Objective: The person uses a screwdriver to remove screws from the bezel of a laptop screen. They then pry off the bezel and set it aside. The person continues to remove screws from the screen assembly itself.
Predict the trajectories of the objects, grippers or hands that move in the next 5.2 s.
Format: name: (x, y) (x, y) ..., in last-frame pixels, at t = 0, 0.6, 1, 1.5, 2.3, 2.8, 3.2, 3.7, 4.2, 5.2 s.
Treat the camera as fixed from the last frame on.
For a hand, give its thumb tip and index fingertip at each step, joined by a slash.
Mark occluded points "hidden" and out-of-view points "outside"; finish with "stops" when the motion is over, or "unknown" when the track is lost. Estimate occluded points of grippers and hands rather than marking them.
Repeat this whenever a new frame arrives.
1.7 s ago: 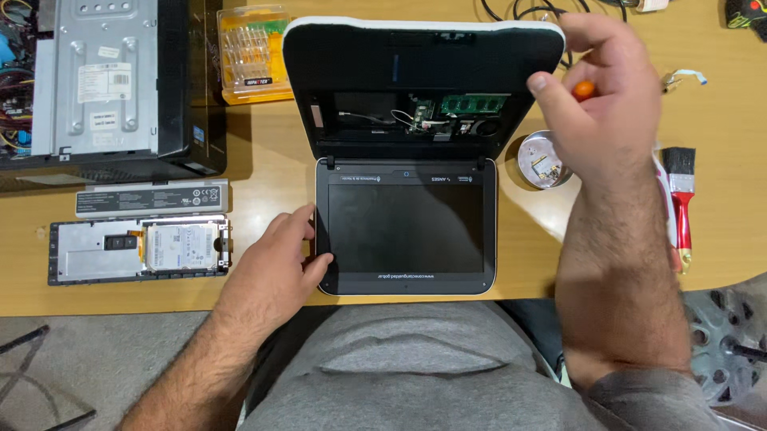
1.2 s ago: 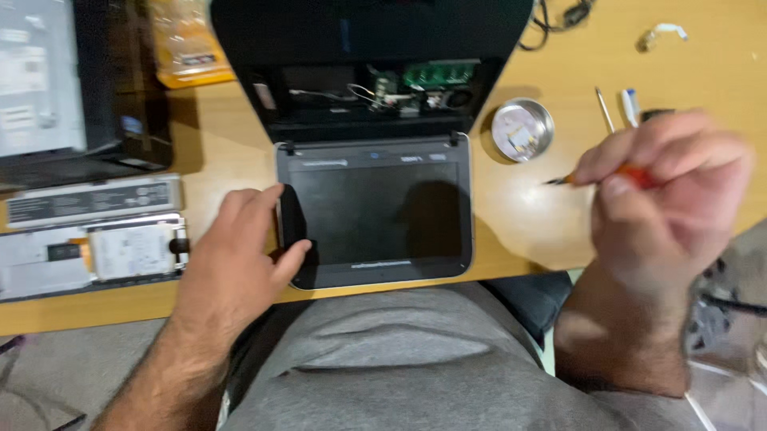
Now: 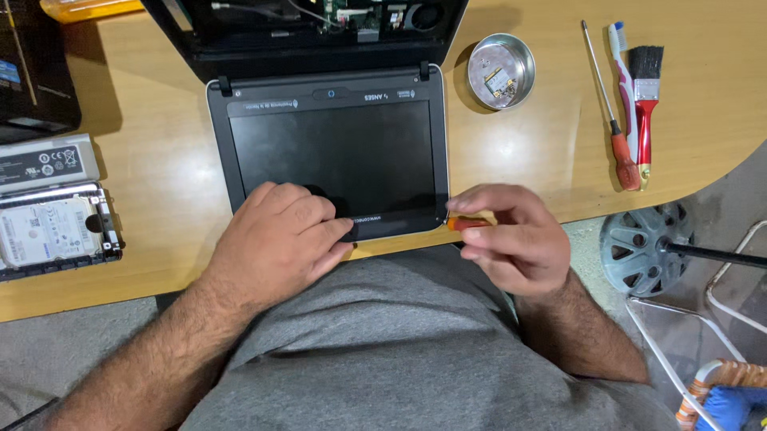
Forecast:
small orange precision screwdriver: (469, 223) (472, 215) (468, 214) (469, 213) (470, 214) (467, 210) (468, 208) (469, 212) (470, 211) (470, 206)
right hand: (466, 249)/(466, 234) (479, 221)/(498, 220) (472, 226)/(492, 223) (485, 238)/(486, 220) (499, 233)/(495, 222) (498, 238)/(490, 223) (508, 217)/(492, 214) (486, 248)/(492, 222) (481, 230)/(489, 223) (497, 211)/(494, 200)

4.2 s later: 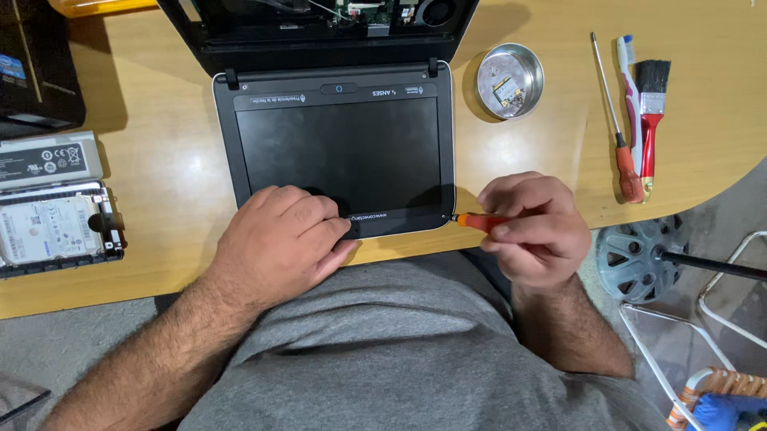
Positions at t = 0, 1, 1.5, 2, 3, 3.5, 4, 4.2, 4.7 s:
small orange precision screwdriver: (477, 221) (477, 216) (478, 216) (479, 221) (475, 218) (517, 201) (523, 168) (505, 169) (500, 170)
tiny bezel screw: (442, 215) (443, 216) (444, 218) (446, 218) (444, 217) (465, 200) (442, 175) (427, 177) (415, 180)
left hand: (353, 241)/(342, 226) (354, 242)/(343, 225) (354, 242)/(342, 226) (353, 244)/(342, 225) (353, 243)/(342, 225) (355, 245)/(344, 224) (414, 211)/(419, 163) (424, 202)/(430, 168) (409, 179)/(412, 181)
right hand: (487, 240)/(496, 234) (504, 222)/(502, 211) (509, 220)/(498, 219) (509, 246)/(495, 232) (490, 228)/(494, 216) (553, 204)/(571, 201) (571, 175)/(600, 163) (549, 177)/(572, 165) (540, 172)/(558, 158)

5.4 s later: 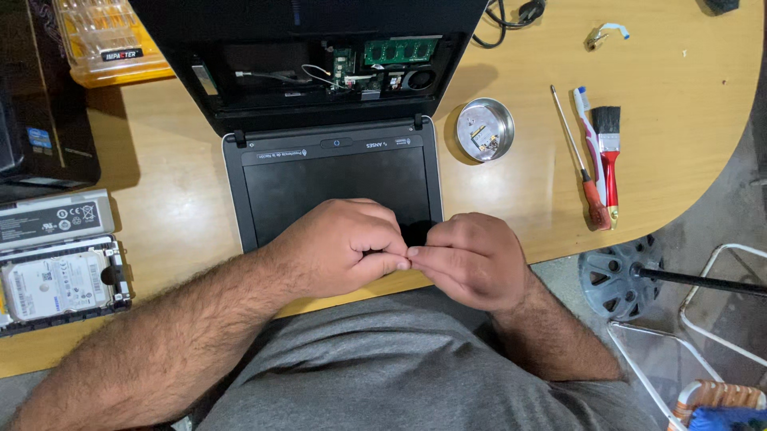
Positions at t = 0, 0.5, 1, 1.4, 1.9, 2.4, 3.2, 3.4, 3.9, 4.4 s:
small orange precision screwdriver: hidden hidden hidden hidden (579, 200) (454, 110) (441, 113) (439, 114) (431, 117) (422, 116)
tiny bezel screw: (407, 256) (404, 259) (542, 168) (546, 164) (565, 168) hidden hidden hidden hidden hidden
left hand: (407, 257)/(402, 266) (400, 255)/(389, 264) (396, 247)/(400, 241) (397, 243)/(395, 239) (382, 228)/(384, 216) (380, 227)/(384, 196) (377, 234)/(378, 196) (377, 233)/(378, 196) (377, 229)/(373, 194) (375, 229)/(370, 194)
right hand: (415, 257)/(410, 254) (408, 252)/(411, 257) (546, 172)/(550, 169) (551, 171)/(554, 160) (590, 208)/(614, 200) (457, 115)/(480, 94) (441, 116)/(459, 93) (439, 117)/(455, 96) (436, 118)/(437, 100) (425, 112)/(427, 98)

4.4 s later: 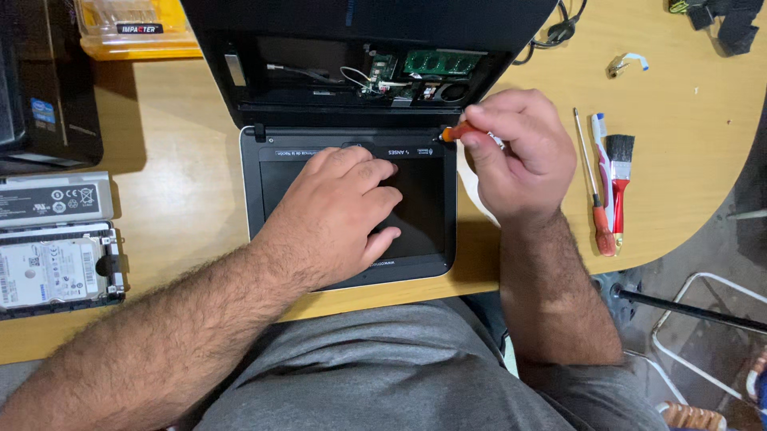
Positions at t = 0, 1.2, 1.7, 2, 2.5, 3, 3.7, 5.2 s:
small orange precision screwdriver: (460, 131) (467, 128) (465, 132) (469, 128) (468, 132) (469, 130) (469, 130) (480, 128)
right hand: (463, 127)/(468, 113) (492, 117)/(488, 109) (469, 121)/(485, 120) (476, 125)/(484, 109) (466, 135)/(488, 121) (477, 121)/(491, 121) (482, 132)/(487, 115) (496, 134)/(497, 101)

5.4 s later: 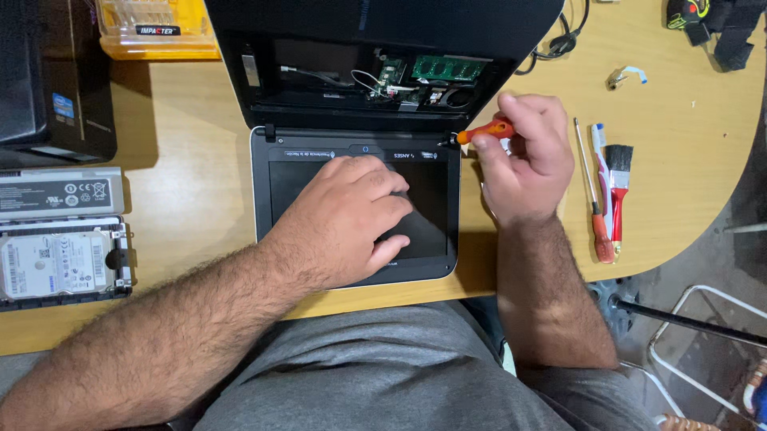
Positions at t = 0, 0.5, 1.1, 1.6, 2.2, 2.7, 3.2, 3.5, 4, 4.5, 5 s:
small orange precision screwdriver: (482, 133) (492, 137) (482, 166) (471, 173) hidden hidden hidden hidden hidden hidden (611, 227)
tiny bezel screw: (439, 144) (440, 145) (415, 189) (409, 197) (411, 213) (417, 253) (417, 253) (407, 263) (566, 215) (568, 198) (562, 209)
left hand: (404, 247)/(402, 213) (402, 243)/(404, 210) (408, 215)/(408, 177) (402, 204)/(404, 204) (405, 213)/(406, 219) (405, 225)/(402, 226) (392, 199)/(388, 200) (393, 200)/(390, 201) (396, 207)/(392, 208) (399, 211)/(397, 211) (332, 196)/(333, 191)
right hand: (479, 128)/(502, 99) (513, 142)/(519, 106) (507, 167)/(526, 133) (495, 171)/(511, 143) (419, 209)/(412, 209) (437, 235)/(425, 225) (414, 267)/(419, 261) (401, 258)/(411, 255) (566, 212)/(572, 216) (576, 193)/(572, 196) (599, 219)/(601, 207)

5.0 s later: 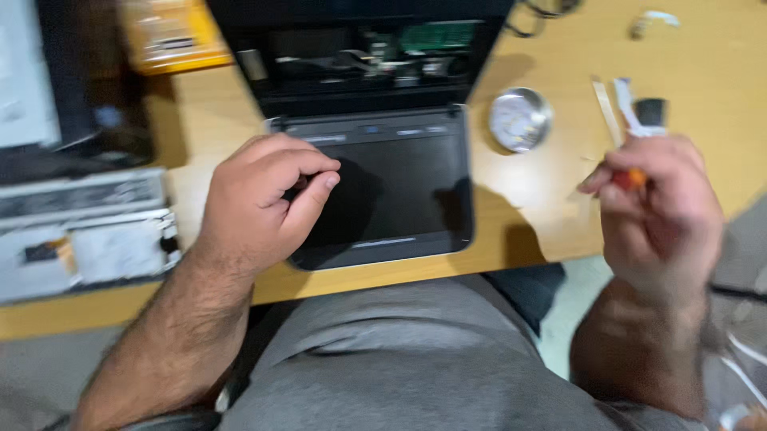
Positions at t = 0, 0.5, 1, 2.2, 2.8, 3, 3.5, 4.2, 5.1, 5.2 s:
small orange precision screwdriver: (623, 180) (290, 275) (278, 274) hidden (276, 285) (285, 281) (282, 281) (278, 280) hidden hidden
tiny bezel screw: (579, 170) (555, 184) stops
left hand: (332, 173)/(334, 168) (284, 272)/(278, 252) (287, 268)/(276, 256) (283, 272)/(275, 258) (296, 268)/(288, 261) (298, 265)/(278, 260) (299, 267)/(282, 257) (295, 276)/(288, 257) (297, 269)/(284, 259) (301, 268)/(281, 258)
right hand: (610, 173)/(610, 160) (311, 291)/(289, 274) (280, 282)/(266, 270) (276, 302)/(257, 313) (283, 286)/(252, 290) (281, 304)/(257, 287) (281, 313)/(265, 295) (275, 294)/(257, 289) (277, 299)/(255, 290) (278, 303)/(261, 293)

